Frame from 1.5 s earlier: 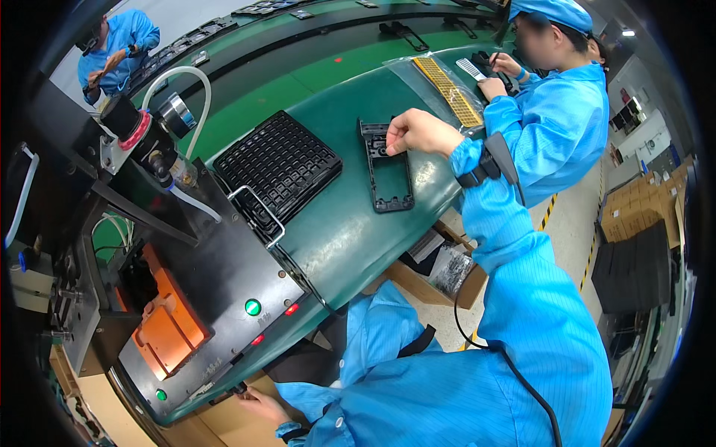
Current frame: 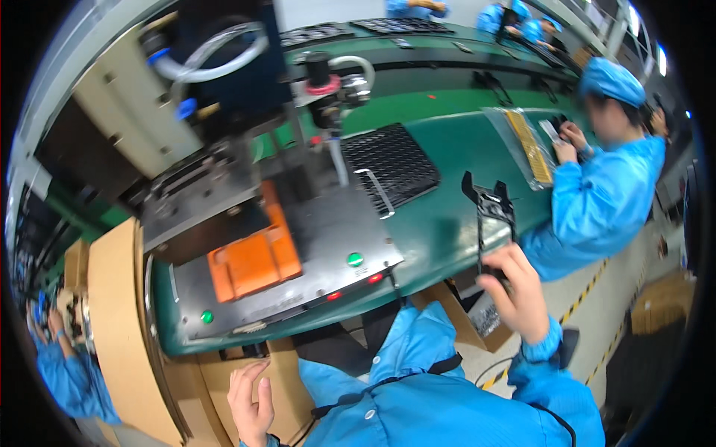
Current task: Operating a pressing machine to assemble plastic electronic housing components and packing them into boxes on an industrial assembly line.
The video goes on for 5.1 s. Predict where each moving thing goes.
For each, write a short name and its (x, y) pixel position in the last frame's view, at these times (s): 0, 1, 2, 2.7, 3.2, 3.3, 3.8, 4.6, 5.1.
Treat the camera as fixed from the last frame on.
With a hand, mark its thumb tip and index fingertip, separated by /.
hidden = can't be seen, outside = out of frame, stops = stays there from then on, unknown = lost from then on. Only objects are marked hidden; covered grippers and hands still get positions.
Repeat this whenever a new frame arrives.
black plastic housing frame: (493, 223) (236, 265) (251, 274) stops
black plastic housing frame: (492, 86) (492, 86) (492, 86) (492, 86) (492, 86) (492, 86) (451, 78) (462, 177) (462, 177)
left hand: (264, 379)/(265, 367) (211, 340)/(214, 327) (225, 336)/(203, 305) (217, 339)/(199, 314) (223, 344)/(203, 322) (228, 345)/(206, 321) (222, 346)/(203, 323) (208, 338)/(188, 312) (203, 340)/(184, 314)
right hand: (482, 281)/(487, 263) (239, 311)/(236, 291) (345, 307)/(338, 260) (378, 139)/(375, 140) (443, 106)/(440, 103) (463, 108)/(462, 108) (446, 102)/(444, 102) (483, 195)/(480, 192) (474, 167)/(471, 163)

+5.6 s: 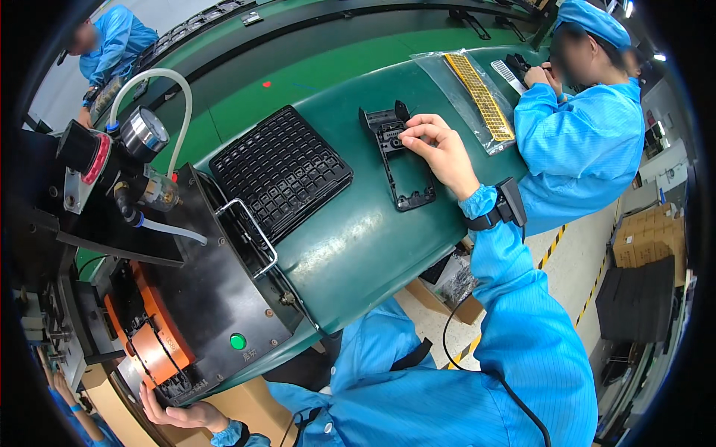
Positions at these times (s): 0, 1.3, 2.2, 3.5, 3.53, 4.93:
black plastic housing frame: (160, 358) (160, 358) (160, 358) (157, 372) (158, 379) (234, 392)
black plastic housing frame: (397, 156) (397, 156) (397, 156) (347, 318) (328, 328) (152, 364)
left hand: (166, 409)/(143, 387) (168, 403)/(146, 382) (170, 401)/(147, 381) (201, 392)/(187, 389) (202, 399)/(193, 400) (213, 399)/(202, 395)
right hand: (406, 141)/(403, 137) (403, 134)/(398, 120) (408, 133)/(397, 118) (352, 406)/(349, 392) (343, 417)/(338, 404) (178, 398)/(163, 384)

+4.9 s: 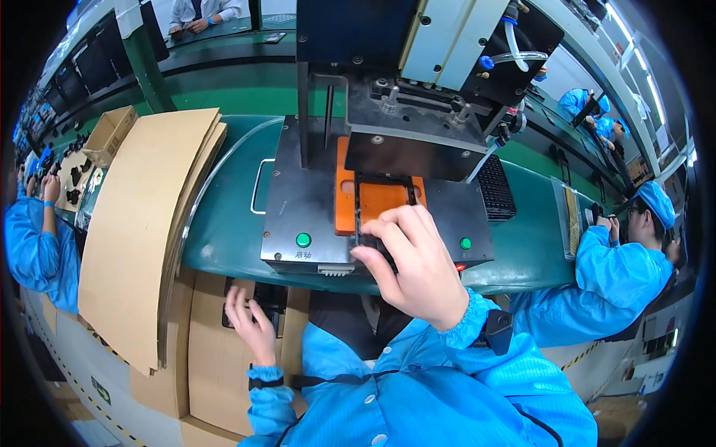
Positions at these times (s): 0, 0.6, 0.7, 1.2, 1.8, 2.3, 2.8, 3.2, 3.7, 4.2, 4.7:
black plastic housing frame: (559, 163) (559, 163) (559, 163) (559, 163) (559, 163) (559, 163) (543, 153) (546, 183) (527, 226) stops
left hand: (253, 305)/(243, 293) (363, 240)/(359, 199) (363, 239)/(360, 199) (303, 266)/(295, 228) (291, 260)/(283, 230) (304, 259)/(291, 229) (299, 269)/(281, 238) (305, 266)/(285, 234) (283, 260)/(266, 225) stops
right hand: (363, 255)/(373, 231) (371, 281)/(381, 232) (379, 261)/(395, 213) (436, 287)/(447, 242) (472, 163)/(471, 161) (513, 158)/(511, 154) (525, 168)/(524, 166) (522, 203)/(521, 201) (540, 234)/(539, 230) (536, 222)/(535, 220) (531, 223)/(531, 219)

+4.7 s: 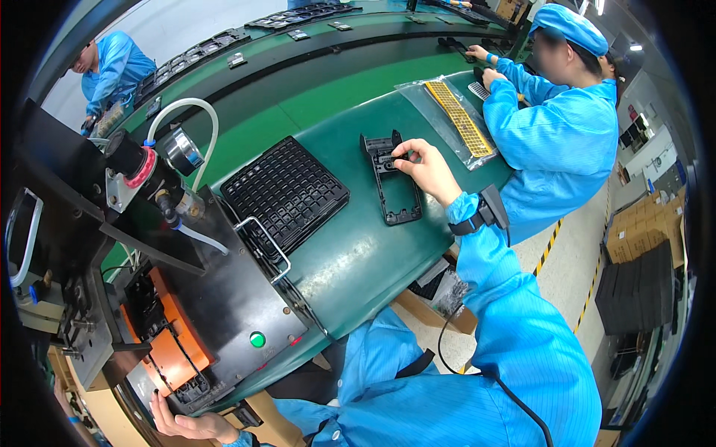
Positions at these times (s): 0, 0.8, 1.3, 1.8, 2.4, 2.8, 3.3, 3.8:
black plastic housing frame: (177, 367) (165, 364) outside (270, 432) (253, 444) hidden hidden hidden
black plastic housing frame: (390, 178) (403, 248) (238, 383) (174, 375) stops
left hand: (176, 418)/(154, 395) (209, 380)/(183, 369) outside (238, 440)/(247, 439) (222, 434)/(212, 433) (186, 380)/(156, 354) (190, 415)/(158, 392) (184, 413)/(161, 392)
right hand: (398, 164)/(395, 159) (399, 332)/(398, 313) (290, 440)/(265, 434) (209, 409)/(188, 399) (211, 402)/(179, 376) (200, 388)/(179, 330) (278, 379)/(246, 332) (267, 165)/(266, 164)

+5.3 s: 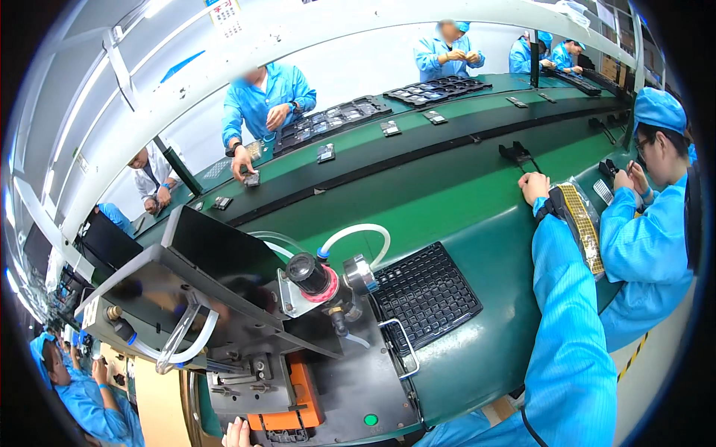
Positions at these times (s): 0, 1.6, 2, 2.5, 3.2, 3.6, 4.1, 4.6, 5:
black plastic housing frame: (282, 422) (282, 422) (282, 422) (282, 422) (282, 422) (282, 422) (282, 422) (269, 409) outside
black plastic housing frame: (520, 160) (525, 305) (522, 311) (522, 311) (522, 311) (522, 311) (516, 307) (465, 403) (346, 429)
left hand: (257, 446)/(243, 422) (255, 434)/(241, 411) (247, 435)/(235, 412) (244, 436)/(230, 413) (244, 438)/(229, 412) (246, 436)/(231, 413) (280, 443)/(266, 423) (297, 424)/(287, 414) outside
right hand: (521, 184)/(521, 184) (513, 346)/(515, 341) (532, 319)/(530, 312) (531, 297)/(531, 291) (531, 293)/(530, 288) (528, 287)/(532, 276) (506, 355)/(512, 339) outside/(452, 446) outside

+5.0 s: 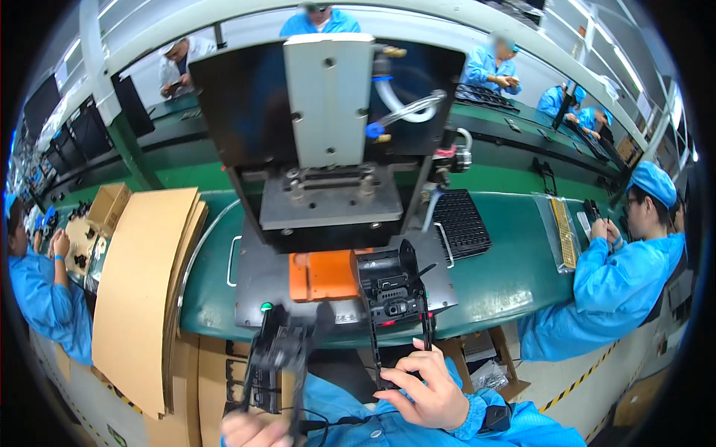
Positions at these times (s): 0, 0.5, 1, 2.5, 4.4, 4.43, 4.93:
black plastic housing frame: (280, 369) (248, 426) (262, 411) hidden hidden hidden hidden
black plastic housing frame: (397, 307) (338, 290) (341, 269) (337, 285) stops
left hand: (267, 423)/(267, 422) (217, 411)/(221, 411) (233, 401)/(224, 397) (279, 321)/(266, 287) (283, 315)/(277, 291) stops
right hand: (379, 399)/(385, 376) (348, 355)/(342, 333) (336, 313)/(337, 293) (399, 334)/(411, 281) (523, 186)/(523, 185) (523, 185)/(523, 184) (515, 185)/(515, 184)

